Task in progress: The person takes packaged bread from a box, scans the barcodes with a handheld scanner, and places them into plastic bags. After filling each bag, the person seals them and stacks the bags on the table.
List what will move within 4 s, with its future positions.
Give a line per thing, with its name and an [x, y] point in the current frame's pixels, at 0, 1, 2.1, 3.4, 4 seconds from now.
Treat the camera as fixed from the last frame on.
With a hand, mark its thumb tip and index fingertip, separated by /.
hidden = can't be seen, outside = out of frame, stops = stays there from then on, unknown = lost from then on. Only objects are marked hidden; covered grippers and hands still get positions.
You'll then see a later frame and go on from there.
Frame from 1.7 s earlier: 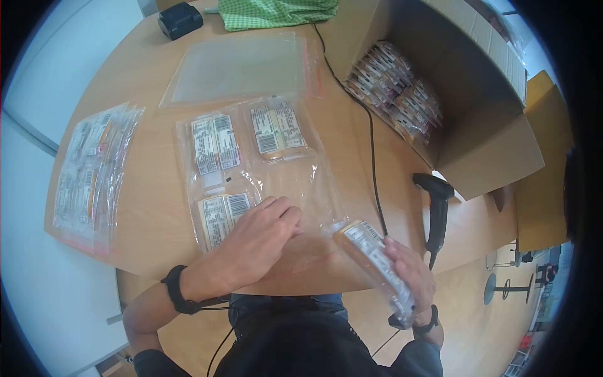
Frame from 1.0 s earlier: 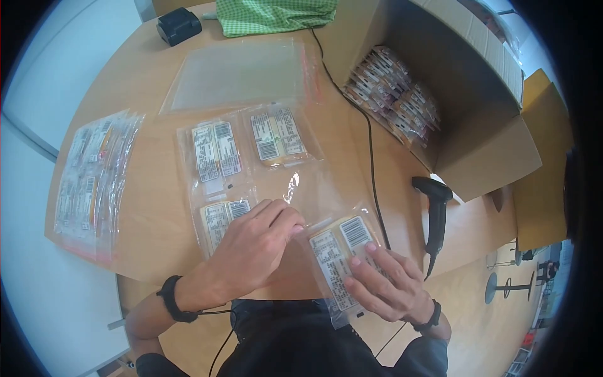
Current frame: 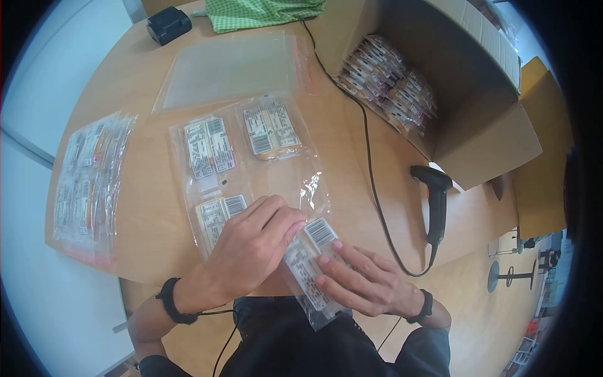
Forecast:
clear plastic bag of bread packets: [251, 179] [252, 178] [246, 188] [261, 188] [242, 187]
wrapped bread packet: [316, 267] [314, 268] [362, 263] [285, 193] [284, 198]
left hand: [297, 225]/[298, 219] [294, 226]/[297, 221] [289, 206]/[285, 197] [302, 240]/[306, 230] [271, 264]/[277, 246]
right hand: [334, 286]/[319, 276] [333, 288]/[321, 282] [367, 285]/[363, 284] [302, 273]/[291, 250] [306, 255]/[293, 227]

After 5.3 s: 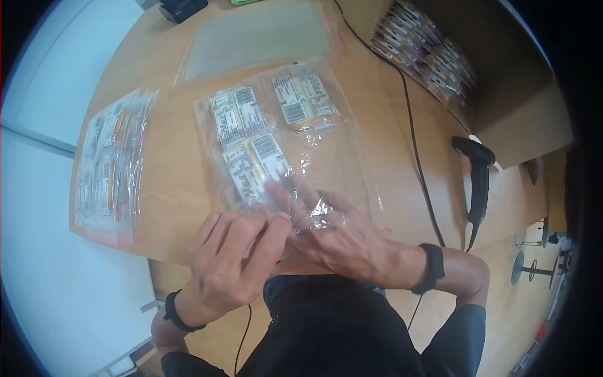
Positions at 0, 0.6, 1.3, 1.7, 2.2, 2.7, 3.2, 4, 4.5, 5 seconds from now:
clear plastic bag of bread packets: [285, 151] [282, 153] [284, 160] [280, 156] [279, 150] [274, 152] [277, 171] [158, 166] [98, 164] [107, 166]
wrapped bread packet: [259, 170] [331, 161] [330, 182] [323, 178] [322, 171] [312, 176] [308, 209] [178, 225] [106, 184] hidden
left hand: [267, 233]/[277, 212] [276, 252]/[283, 232] [257, 268]/[257, 262] [250, 264]/[235, 246] [245, 265]/[229, 258] [223, 248]/[210, 258] [197, 268]/[207, 242] [115, 249]/[132, 248] [84, 217]/[90, 219] [76, 245]/[72, 241]
right hand: [291, 259]/[267, 214] [336, 241]/[325, 216] [397, 228]/[382, 211] [388, 216]/[390, 207] [387, 218]/[395, 193] [371, 204]/[375, 210] [360, 254]/[352, 253] [264, 57]/[277, 57] [124, 101]/[129, 94] [268, 34]/[267, 9]

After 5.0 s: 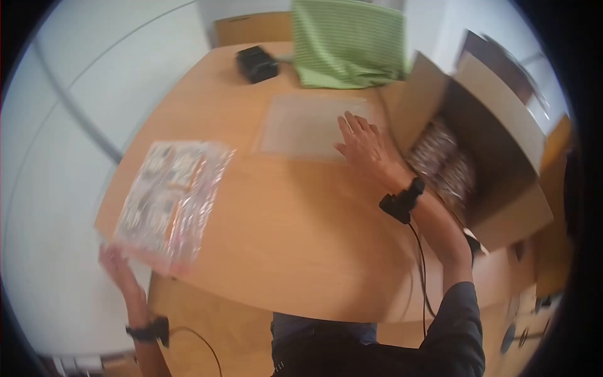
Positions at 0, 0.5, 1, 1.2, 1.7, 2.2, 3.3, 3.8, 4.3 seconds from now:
clear plastic bag with red strip: [316, 127] [319, 128] [312, 210] [296, 232] [338, 228] [336, 234] [336, 234] [336, 234] [339, 239]
wrapped bread packet: hidden hidden hidden hidden [435, 134] [453, 126] [395, 248] [356, 250] [452, 281]
black handheld barcode scanner: [472, 245] [472, 245] [472, 245] [472, 245] [472, 245] [472, 245] [432, 268] [461, 247] [464, 250]
left hand: [114, 249]/[109, 244] [253, 288]/[249, 269] [249, 250]/[241, 218] [349, 256]/[341, 218] [369, 294]/[386, 265] [397, 266]/[387, 235] [402, 244]/[398, 240] [345, 238]/[353, 238] [350, 286]/[348, 272]
right hand: [339, 139]/[343, 118] [366, 149]/[366, 152] [380, 238]/[371, 226] [351, 297]/[346, 282] [445, 148]/[452, 137] [466, 140]/[466, 137] [427, 290]/[438, 240] [458, 256]/[477, 230] [451, 298]/[460, 280]

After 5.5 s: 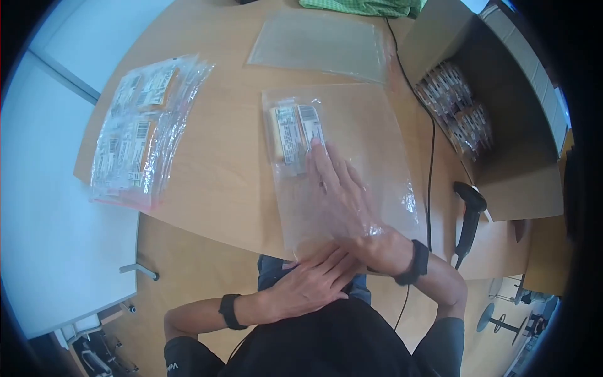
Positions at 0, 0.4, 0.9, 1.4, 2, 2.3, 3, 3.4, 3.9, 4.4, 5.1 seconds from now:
clear plastic bag with red strip: [341, 170] [345, 164] [374, 170] [374, 170] [374, 170] [374, 170] [357, 173] [351, 172] [358, 161] [346, 162] [349, 161]
wrapped bread packet: [297, 134] [295, 119] stops
wrapped bread packet: hidden hidden [474, 117] [429, 167] [412, 174] [397, 182] [470, 227] [408, 300] [378, 193] [368, 112] [368, 112]
black handheld barcode scanner: [470, 209] [470, 209] [470, 209] [470, 209] [459, 214] [467, 200] [482, 206] stops
left hand: [344, 297]/[353, 263] [339, 297]/[348, 269] [362, 306]/[382, 272] [446, 168]/[442, 158] [425, 178]/[418, 167] [411, 183]/[408, 176] [364, 242]/[377, 202] [345, 227]/[347, 216] [345, 258]/[354, 237] [337, 279]/[346, 250] [340, 281]/[348, 253]
right hand: [328, 194]/[315, 162] [320, 253]/[308, 229] [480, 121]/[482, 109] [473, 235]/[501, 211] [447, 242]/[480, 186] [458, 218]/[480, 181] [459, 246]/[474, 227] [416, 305]/[422, 296] [374, 280]/[368, 258] [354, 208]/[362, 181] [479, 134]/[482, 122]

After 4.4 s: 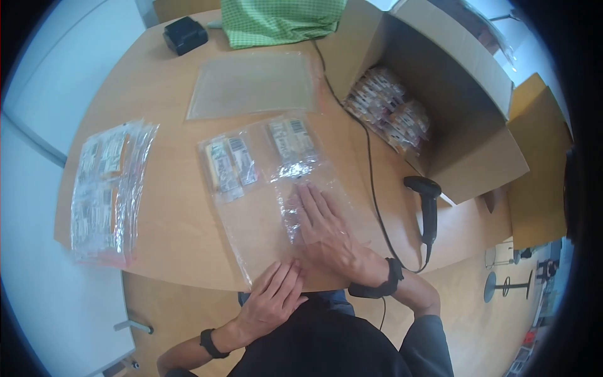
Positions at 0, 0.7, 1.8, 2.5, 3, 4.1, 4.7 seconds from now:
wrapped bread packet: hidden [409, 120] [306, 227] [310, 225] [316, 220] [314, 219] [342, 232]
black handheld barcode scanner: [426, 199] [426, 199] [405, 225] [355, 258] [341, 266] [422, 199] [422, 201]
left hand: [301, 300]/[300, 273] [303, 301]/[302, 275] [294, 229]/[305, 218] [294, 226]/[306, 219] [297, 223]/[310, 215] [302, 223]/[308, 211] [326, 241]/[334, 224]
right hand: [299, 234]/[300, 209] [416, 129]/[418, 116] [405, 247]/[411, 209] [367, 283]/[372, 228] [355, 292]/[355, 238] [422, 215]/[441, 191] [350, 251]/[351, 226]

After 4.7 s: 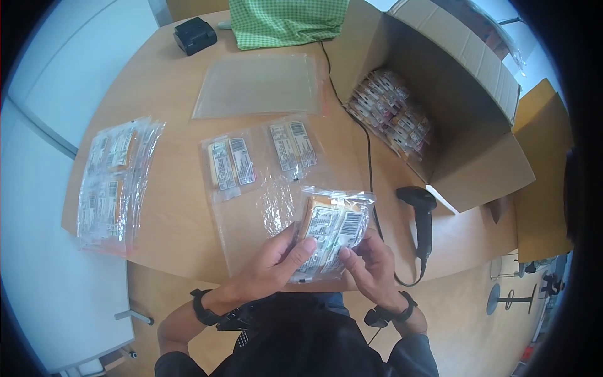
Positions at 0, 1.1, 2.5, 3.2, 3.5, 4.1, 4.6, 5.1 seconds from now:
wrapped bread packet: [332, 234] [288, 238] [283, 234] [301, 251] [294, 258] [287, 237] [254, 153] [259, 152]
left hand: [312, 242]/[324, 226] [281, 240]/[293, 237] [271, 236]/[286, 226] [286, 237]/[293, 233] [268, 225]/[278, 236] [279, 232]/[284, 217] [249, 216]/[235, 181] [249, 225]/[240, 189]
right hand: [340, 254]/[343, 229] [324, 265]/[338, 225] unknown

